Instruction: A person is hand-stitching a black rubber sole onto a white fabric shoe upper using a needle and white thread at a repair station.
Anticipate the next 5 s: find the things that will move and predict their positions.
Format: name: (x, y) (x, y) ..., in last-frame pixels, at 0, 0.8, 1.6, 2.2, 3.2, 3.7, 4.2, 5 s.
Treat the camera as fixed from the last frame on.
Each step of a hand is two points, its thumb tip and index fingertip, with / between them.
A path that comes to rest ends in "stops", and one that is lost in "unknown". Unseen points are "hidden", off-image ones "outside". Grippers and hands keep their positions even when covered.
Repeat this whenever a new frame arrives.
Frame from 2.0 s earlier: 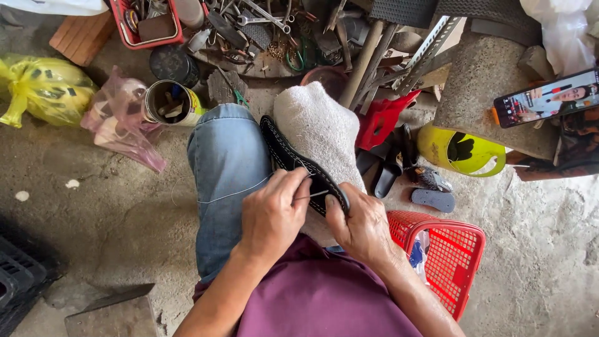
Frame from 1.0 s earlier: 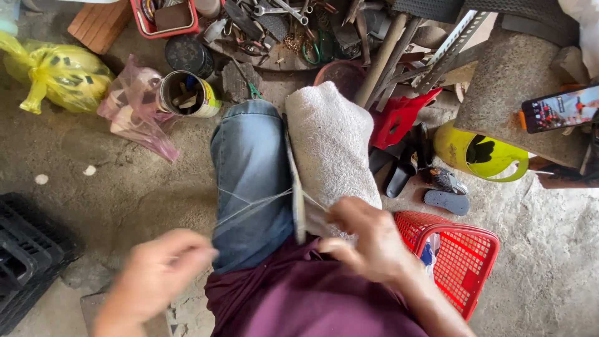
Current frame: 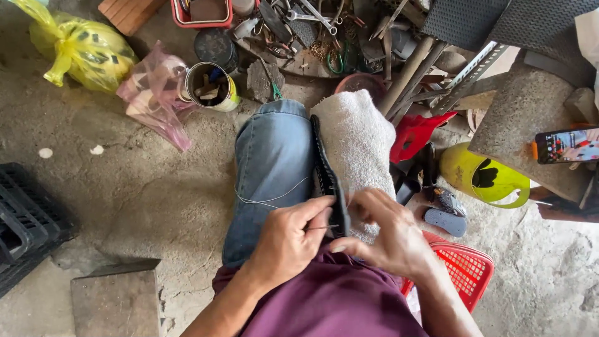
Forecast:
black stitched sole piece: (328, 178) (343, 178) (343, 176) (344, 176) (356, 173) (356, 171) stops
stitching awl needle: (320, 227) (345, 228) (344, 230) (339, 228) (323, 172) (376, 187) stops
left hand: (327, 214)/(333, 199) (347, 211)/(355, 197) (345, 213)/(355, 197) (349, 212)/(354, 196) (315, 202)/(321, 173) (354, 214)/(373, 191) (357, 211)/(378, 187) (352, 211)/(373, 188)
right hand: (333, 252)/(354, 220) (598, 155)/outside outside (411, 205)/(404, 181) (390, 204)/(387, 211) (397, 192)/(388, 204) stops

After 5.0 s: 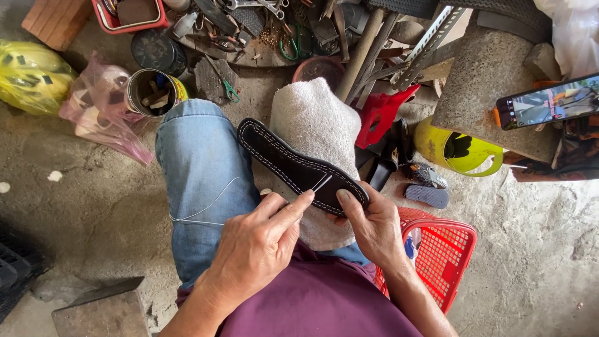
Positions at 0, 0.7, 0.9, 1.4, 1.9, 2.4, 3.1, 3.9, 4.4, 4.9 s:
black stitched sole piece: (301, 169) (286, 172) (285, 180) (273, 188) (273, 186) (277, 196) (256, 202) (283, 181) (290, 176) (293, 175)
stitching awl needle: (317, 186) (302, 184) (295, 187) (277, 192) (280, 191) (227, 202) (194, 234) (258, 241) (295, 213) (209, 279)
white thread: (206, 207) (206, 207) (206, 207) (297, 209) (290, 192) (250, 213) (238, 216) (212, 226) (219, 212) (266, 225)
left hand: (293, 217)/(311, 191) (276, 203)/(297, 181) (266, 204)/(286, 176) (263, 201)/(259, 203) (268, 205)/(265, 198) (259, 214)/(220, 210) (220, 220)/(221, 222) (286, 227)/(280, 234) (283, 195)/(294, 190) (247, 280)/(223, 288)
right hand: (341, 192)/(335, 205) (299, 210)/(308, 191) (306, 220)/(308, 194) (307, 224)/(306, 221) (299, 199)/(293, 185) (298, 209)/(295, 174) (266, 284)/(274, 228) (307, 204)/(305, 195) (317, 201)/(325, 207) (316, 203)/(328, 209)

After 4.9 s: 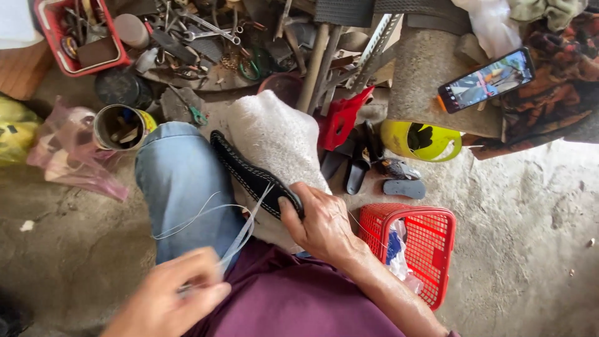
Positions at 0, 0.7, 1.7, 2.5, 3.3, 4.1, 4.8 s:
black stitched sole piece: (256, 177) (254, 177) (253, 182) (265, 178) (264, 173) (250, 174) (245, 191)
stitching awl needle: (187, 290) hidden (260, 234) (284, 225) (283, 182) (260, 187) (241, 196)
white thread: (239, 229) (229, 199) (189, 221) (189, 221) (189, 221) (231, 201) (268, 183)
left hand: (226, 285)/(202, 297) (185, 216)/(174, 198) (271, 219)/(275, 197) (278, 207)/(283, 186) (263, 212)/(278, 182) (235, 218)/(257, 187) (215, 212)/(232, 196)
right hand: (283, 201)/(296, 206) (283, 202)/(292, 202) (291, 255)/(290, 187) (306, 206)/(311, 208) (302, 187)/(303, 198) (274, 202)/(274, 187) (315, 170)/(315, 176)

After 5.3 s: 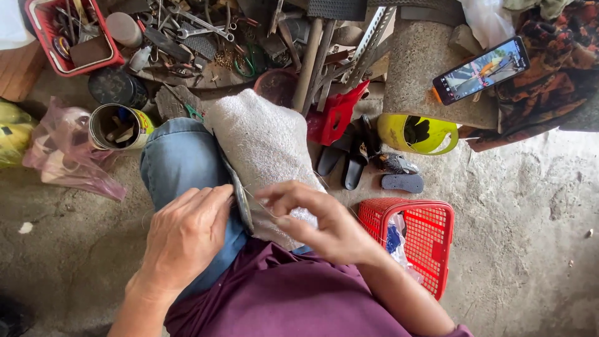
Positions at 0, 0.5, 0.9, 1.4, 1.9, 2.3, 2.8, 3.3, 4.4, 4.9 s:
black stitched sole piece: (238, 189) (236, 189) (236, 191) (234, 192) (250, 176) (247, 169) (244, 174) (240, 182) stops
stitching awl needle: (237, 195) (241, 189) (223, 201) (197, 220) (220, 207) (260, 197) (228, 217) (220, 222) (201, 249) (206, 263)
white thread: (262, 208) (256, 190) (247, 196) (214, 204) (238, 189) (195, 215) (185, 220) (231, 204) (229, 200) (229, 218)
left hand: (228, 199)/(228, 195) (224, 200)/(228, 193) (229, 209)/(214, 208) (230, 225)/(197, 226) (231, 212)/(218, 197) (260, 189)/(258, 181) (247, 208)/(249, 203) (241, 212)/(239, 204) (228, 228)/(224, 217) (237, 250)/(242, 257)
right hand: (280, 221)/(276, 222) (255, 192)/(251, 181) (255, 207)/(240, 180) (265, 235)/(277, 244) (279, 199)/(274, 182) (278, 200)/(274, 184) (264, 211)/(267, 188) (250, 251)/(266, 195) (243, 252)/(262, 203) (244, 252)/(257, 203)

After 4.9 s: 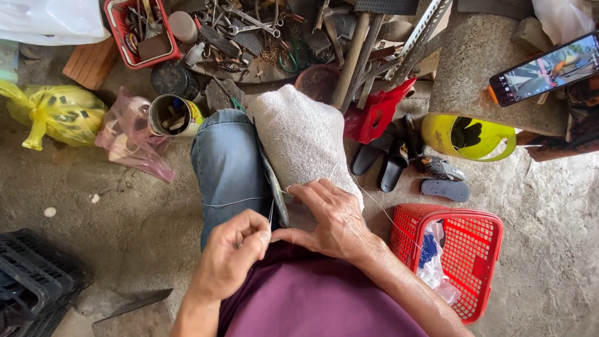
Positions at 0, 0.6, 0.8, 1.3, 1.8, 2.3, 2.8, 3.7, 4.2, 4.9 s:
black stitched sole piece: (271, 174) (285, 163) (285, 162) (285, 159) (285, 160) (287, 156) (285, 157) (295, 160) stops
stitching awl needle: (238, 243) (286, 182) (287, 192) (186, 242) (249, 229) (301, 219) (308, 217) (297, 212) (316, 167) (321, 163)
white thread: (262, 204) (283, 174) (218, 201) (253, 201) (240, 197) (226, 193) (222, 183) (232, 174) stops
left hand: (267, 235)/(271, 242) (280, 178)/(279, 171) (279, 174)/(288, 165) (213, 237)/(207, 250) unknown
right hand: (273, 238)/(289, 192) (317, 203)/(326, 192) (317, 202)/(326, 192) (316, 199)/(331, 194) (319, 196)/(342, 198) (320, 198)/(339, 197) (416, 155)/(396, 165) (336, 179)/(343, 193) (337, 169)/(338, 182) (335, 171)/(337, 182)

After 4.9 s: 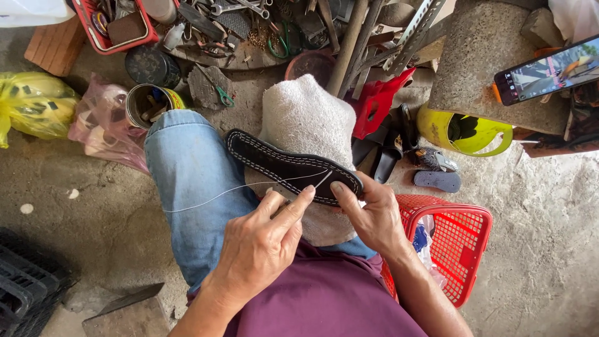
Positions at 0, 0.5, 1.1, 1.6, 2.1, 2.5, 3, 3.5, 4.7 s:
black stitched sole piece: (294, 170) (273, 172) (270, 195) (269, 199) (266, 195) (255, 200) (247, 210) (271, 184) (279, 181)
stitching awl needle: (320, 182) (287, 188) (265, 198) (263, 202) (266, 201) (181, 225) (196, 244) (245, 218) (284, 211)
white thread: (229, 191) (229, 191) (308, 201) (294, 225) (279, 204) (228, 208) (225, 212) (264, 194) (209, 220)
left hand: (293, 214)/(312, 187) (261, 215)/(288, 187) (243, 212)/(255, 198) (256, 207)/(255, 203) (260, 207)/(259, 205) (218, 229)/(175, 245) (222, 231)/(221, 241) (252, 214)/(249, 203) (279, 195)/(267, 203)
right hand: (335, 187)/(336, 197) (295, 201)/(302, 185) (342, 178)/(349, 178) (313, 237)/(308, 234) (286, 207)/(278, 189) (291, 210)/(285, 193) (258, 266)/(271, 229) (308, 207)/(308, 195) (318, 207)/(334, 214)

